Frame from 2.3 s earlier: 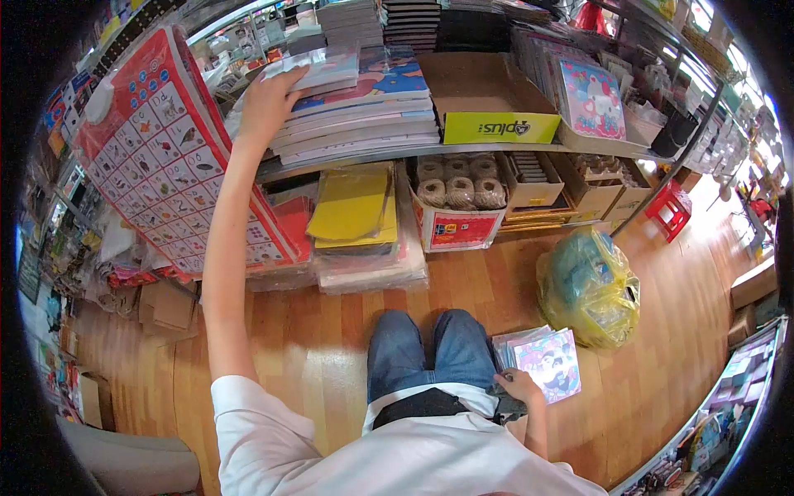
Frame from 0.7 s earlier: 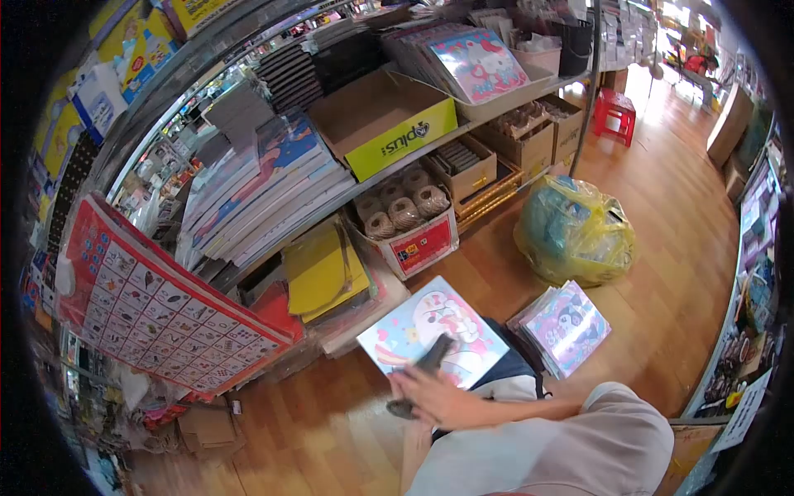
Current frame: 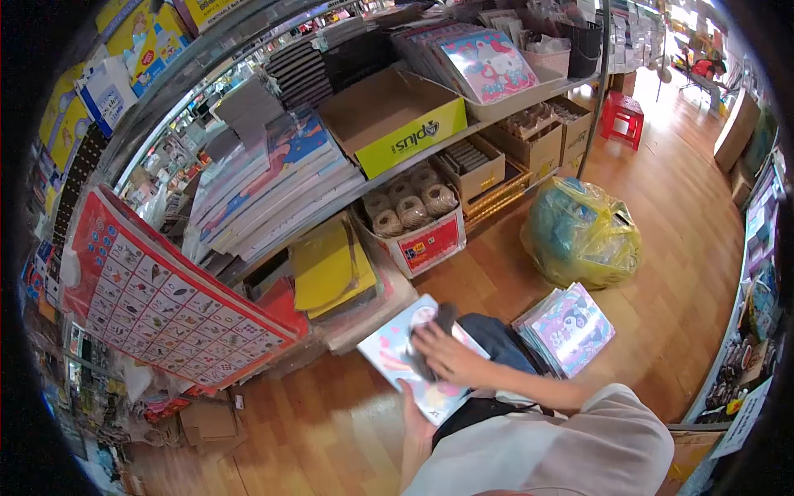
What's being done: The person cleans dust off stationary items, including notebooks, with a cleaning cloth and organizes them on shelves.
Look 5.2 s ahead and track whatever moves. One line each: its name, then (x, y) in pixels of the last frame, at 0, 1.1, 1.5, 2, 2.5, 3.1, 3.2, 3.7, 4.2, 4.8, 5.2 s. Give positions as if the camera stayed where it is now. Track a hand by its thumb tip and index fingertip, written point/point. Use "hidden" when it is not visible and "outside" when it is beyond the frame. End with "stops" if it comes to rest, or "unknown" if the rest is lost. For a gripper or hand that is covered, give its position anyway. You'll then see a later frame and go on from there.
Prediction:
light blue cartoon canvas painting kit: (419, 357) (430, 362) (409, 356) (416, 366) (415, 360) (424, 342) (429, 366) (430, 374) (447, 365) (397, 355) (396, 363)
dark grey cleaning cloth: (431, 341) (441, 299) (425, 301) (403, 317) (411, 323) (465, 343) (471, 350) (420, 324) (387, 337) (404, 401) (459, 339)
left hand: (397, 381)/(420, 362) (410, 384)/(425, 370) (373, 381)/(399, 359) (365, 384)/(387, 364) (368, 375)/(394, 359) (367, 366)/(335, 350) (371, 386)/(362, 361) (385, 384)/(406, 363) (381, 379)/(402, 362) (350, 385)/(371, 366) (346, 384)/(362, 360)
right hand: (427, 368)/(412, 344) (429, 335)/(425, 304) (424, 326)/(414, 298) (406, 351)/(391, 324) (404, 365)/(397, 322) (463, 355)/(455, 340) (472, 358)/(463, 345) (417, 357)/(402, 322) (406, 374)/(374, 343) (420, 431)/(390, 408) (462, 354)/(449, 324)

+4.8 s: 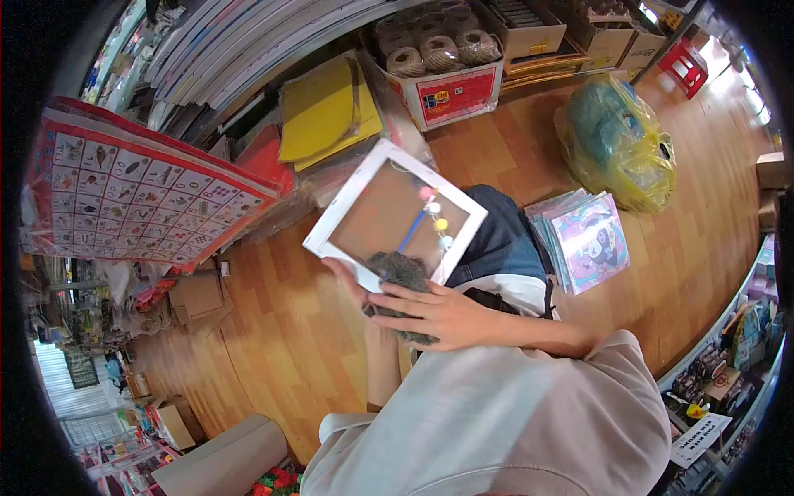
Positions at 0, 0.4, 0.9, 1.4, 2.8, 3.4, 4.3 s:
light blue cartoon canvas painting kit: (396, 223) (396, 235) (442, 222) (595, 229) (587, 228) (583, 215) (583, 215)
dark grey cleaning cloth: (401, 293) (480, 220) (534, 262) (573, 294) (581, 288) (568, 272) hidden
left hand: (336, 259)/(364, 236) (330, 262)/(353, 229) (424, 232)/(396, 217) (444, 229)/(452, 205) (423, 226)/(434, 217) (453, 255)/(422, 226) unknown
right hand: (415, 334)/(383, 303) (479, 240)/(471, 199) (473, 301)/(469, 252) (600, 277)/(591, 271) (598, 256)/(579, 259) (540, 234)/(558, 250) outside

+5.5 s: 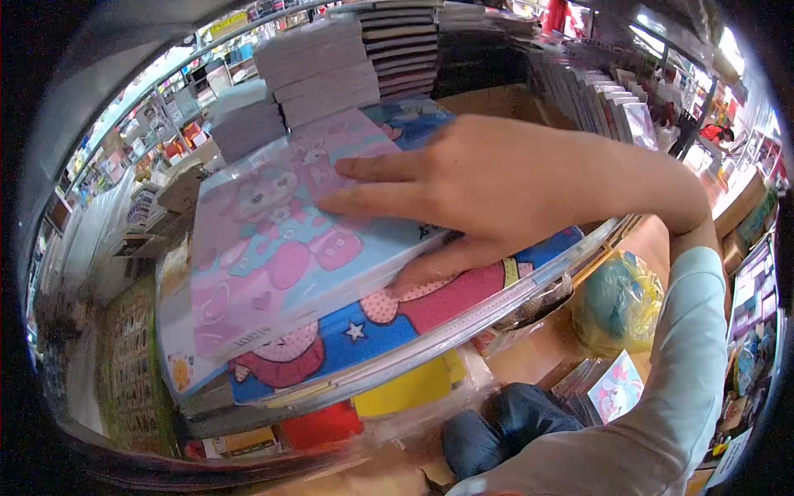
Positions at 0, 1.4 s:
right hand: (410, 299)/(360, 202) (281, 183)/(320, 130)

